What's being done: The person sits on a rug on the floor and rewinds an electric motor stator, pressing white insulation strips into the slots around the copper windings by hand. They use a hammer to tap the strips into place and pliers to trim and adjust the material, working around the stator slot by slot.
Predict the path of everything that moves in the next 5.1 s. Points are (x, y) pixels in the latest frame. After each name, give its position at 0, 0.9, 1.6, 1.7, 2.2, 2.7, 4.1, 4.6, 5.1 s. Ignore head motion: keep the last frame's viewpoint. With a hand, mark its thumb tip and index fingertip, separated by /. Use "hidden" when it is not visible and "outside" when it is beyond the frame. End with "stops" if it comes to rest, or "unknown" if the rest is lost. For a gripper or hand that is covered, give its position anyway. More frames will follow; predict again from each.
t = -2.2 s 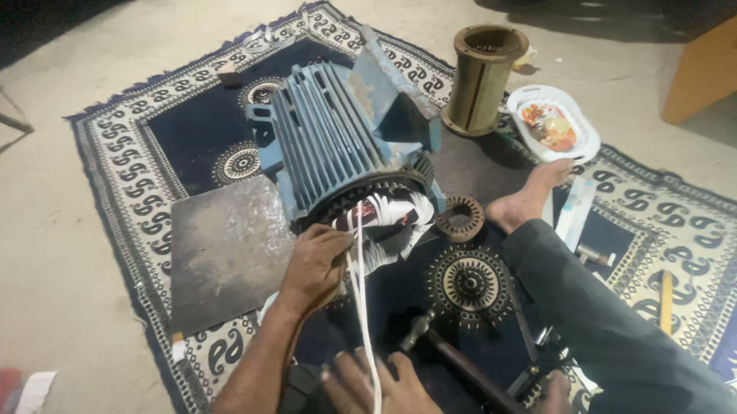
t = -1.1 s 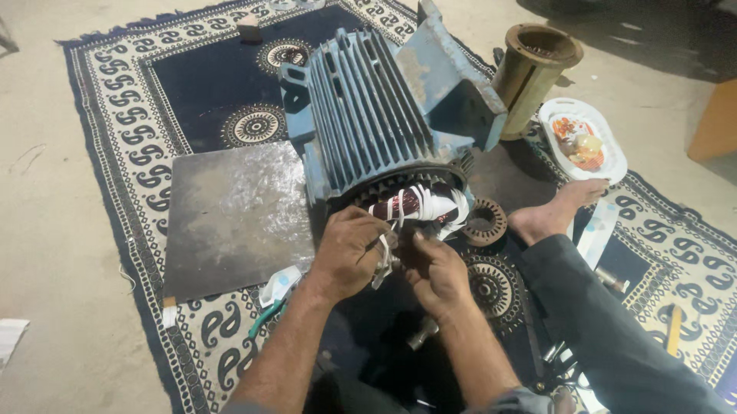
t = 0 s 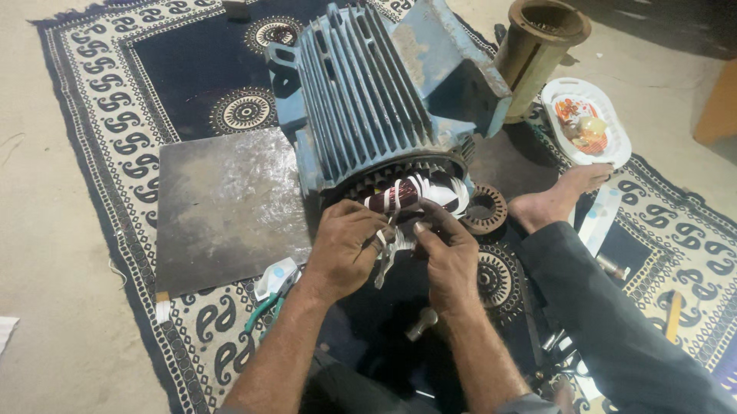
long white binding tape: (387, 244) (386, 246) (386, 244) (384, 247) (374, 259) (369, 251) (392, 238) (388, 238) (395, 223)
left hand: (382, 236)/(389, 231) (383, 236)/(384, 230) (381, 235)/(384, 225) (379, 235)/(381, 225) (368, 235)/(370, 226) (359, 240)/(363, 225) (363, 231)/(364, 223) (366, 233)/(367, 228) (357, 235)/(363, 225)
right hand: (419, 227)/(419, 206) (409, 210)/(421, 214) (417, 202)/(426, 199) (414, 206)/(427, 194) (401, 206)/(418, 174) (388, 203)/(400, 178) (419, 232)/(434, 190) (417, 229)/(437, 179) (403, 248)/(429, 198)

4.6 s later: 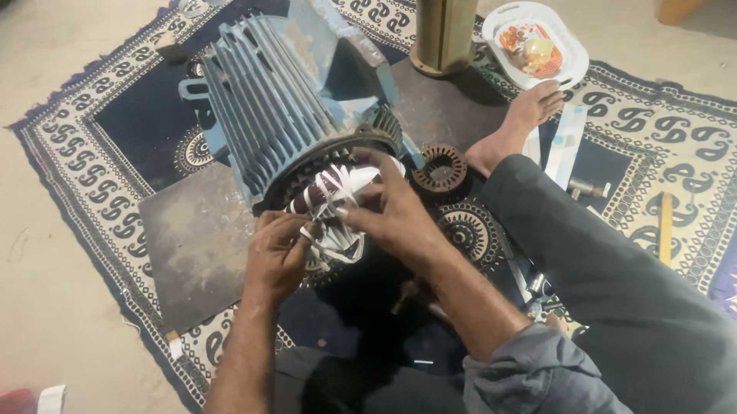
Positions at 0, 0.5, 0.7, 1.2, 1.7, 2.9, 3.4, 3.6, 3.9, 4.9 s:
green-handled pliers: (271, 322) (271, 322) (271, 322) hidden hidden (372, 261) (451, 278) (496, 288) stops
long white binding tape: (328, 230) (333, 214) (329, 225) (334, 215) (366, 218) (353, 219) (356, 212) (341, 224) (325, 232) (377, 260)
left hand: (311, 231)/(313, 225) (305, 235)/(310, 224) (309, 234)/(312, 227) (312, 231)/(316, 227) (318, 229)/(321, 228) (316, 237)/(321, 225) (341, 236)/(338, 231) (327, 230)/(329, 227) (319, 228)/(329, 226) (336, 204)/(324, 165)
right hand: (344, 215)/(356, 161) (337, 237)/(353, 181) (343, 210)/(360, 149) (373, 206)/(384, 156) (397, 259)/(412, 233) (361, 282)/(366, 252) (453, 270)/(461, 250) (376, 240)/(377, 228) (343, 210)/(346, 205) (411, 370)/(417, 364)

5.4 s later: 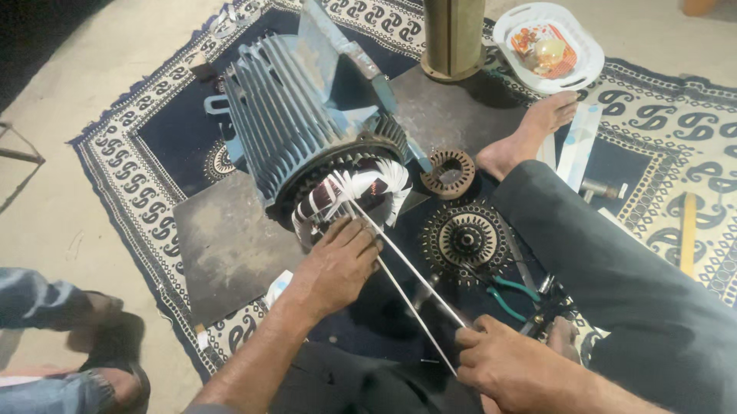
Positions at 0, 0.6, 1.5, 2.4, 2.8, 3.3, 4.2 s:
ball-peen hammer: (447, 308) (446, 313) (338, 137) (322, 167) (335, 163) (410, 191) (316, 247)
long white binding tape: (403, 270) (384, 205) (390, 195) (395, 204) (395, 205) (378, 205) (393, 169)
left hand: (374, 262)/(375, 247) (395, 230)/(399, 226) (408, 233)/(413, 225) (412, 240)/(416, 225) (412, 239)/(416, 231) (405, 243)/(413, 233) (373, 124)/(376, 122)
right hand: (485, 392)/(486, 378) (475, 340)/(480, 300) (404, 164)/(396, 132) (391, 159)/(387, 146) (411, 163)/(405, 147) (456, 226)/(469, 187) (437, 279)/(423, 279)

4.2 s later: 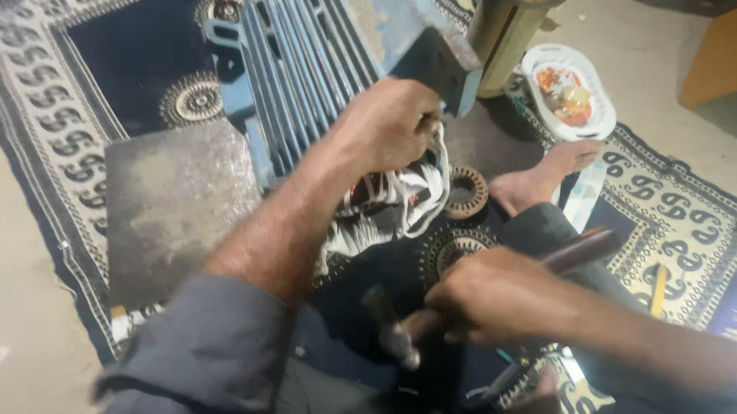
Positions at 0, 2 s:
ball-peen hammer: (461, 305) (440, 297)
right hand: (460, 315)/(440, 310) (413, 310)/(419, 294)

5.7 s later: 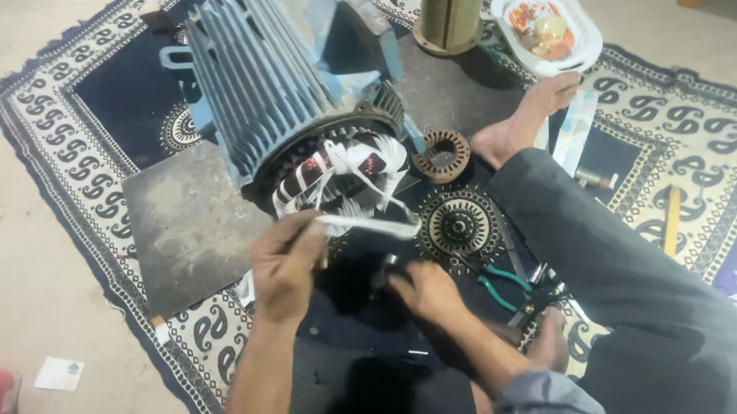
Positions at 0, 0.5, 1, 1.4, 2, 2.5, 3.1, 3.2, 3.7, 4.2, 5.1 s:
ball-peen hammer: (412, 285) (397, 295) stops
long white binding tape: (368, 223) (412, 276) (402, 277) (384, 261) (380, 253) (371, 220) (388, 226) (403, 217) (392, 240) (430, 222) (453, 221)
left hand: (316, 224)/(324, 213) (302, 224)/(311, 218) (311, 221)/(318, 213) (315, 220)/(325, 211) (310, 224)/(319, 220) (314, 226)/(320, 223) (331, 214)/(337, 212) (348, 209)/(355, 208) (353, 212)/(317, 178) (322, 171)/(298, 85) (393, 240)/(390, 231)
right hand: (393, 279)/(404, 275) (366, 251)/(361, 230) (358, 199)/(362, 173) (344, 177)/(355, 160) (342, 175)/(351, 167) (325, 133)/(336, 129) (424, 291)/(426, 274) (453, 271)/(452, 261) (437, 290)/(431, 309) (536, 280)/(513, 306) (561, 265)/(556, 289)

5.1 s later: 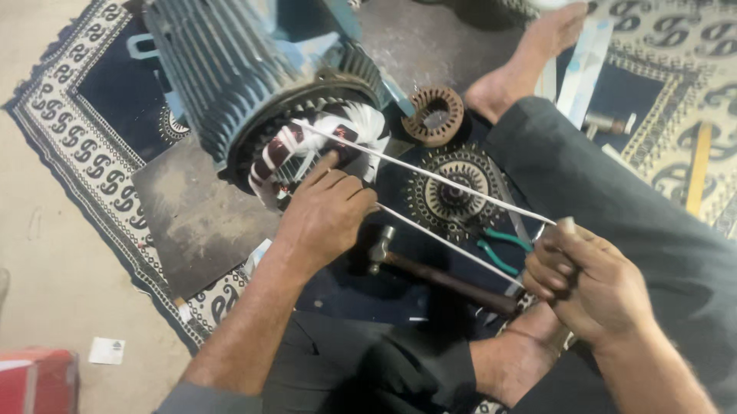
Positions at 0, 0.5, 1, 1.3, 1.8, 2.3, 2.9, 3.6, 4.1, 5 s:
ball-peen hammer: (435, 276) (425, 266) (428, 165) (277, 137) (294, 132) (229, 145) (292, 142) (468, 230) hidden hidden
long white binding tape: (438, 184) (360, 150) (381, 132) (401, 136) (394, 139) (411, 141) (396, 152) (370, 153) (389, 202) (372, 197)
left hand: (375, 210)/(371, 201) (375, 182)/(377, 180) (396, 170)/(399, 160) (402, 164)/(406, 155) (401, 173)/(403, 155) (415, 171)/(417, 157) (395, 177)/(400, 168) (379, 186)/(386, 173) (385, 187)/(381, 185) (370, 194)/(371, 188)
right hand: (560, 222)/(554, 247) (456, 277)/(454, 263) (482, 196)/(478, 155) (381, 147)/(343, 98) (382, 124)/(344, 76) (327, 151)/(296, 108) (372, 157)/(351, 105) (463, 254)/(465, 262) (379, 170)/(383, 140) (308, 136)/(301, 104)

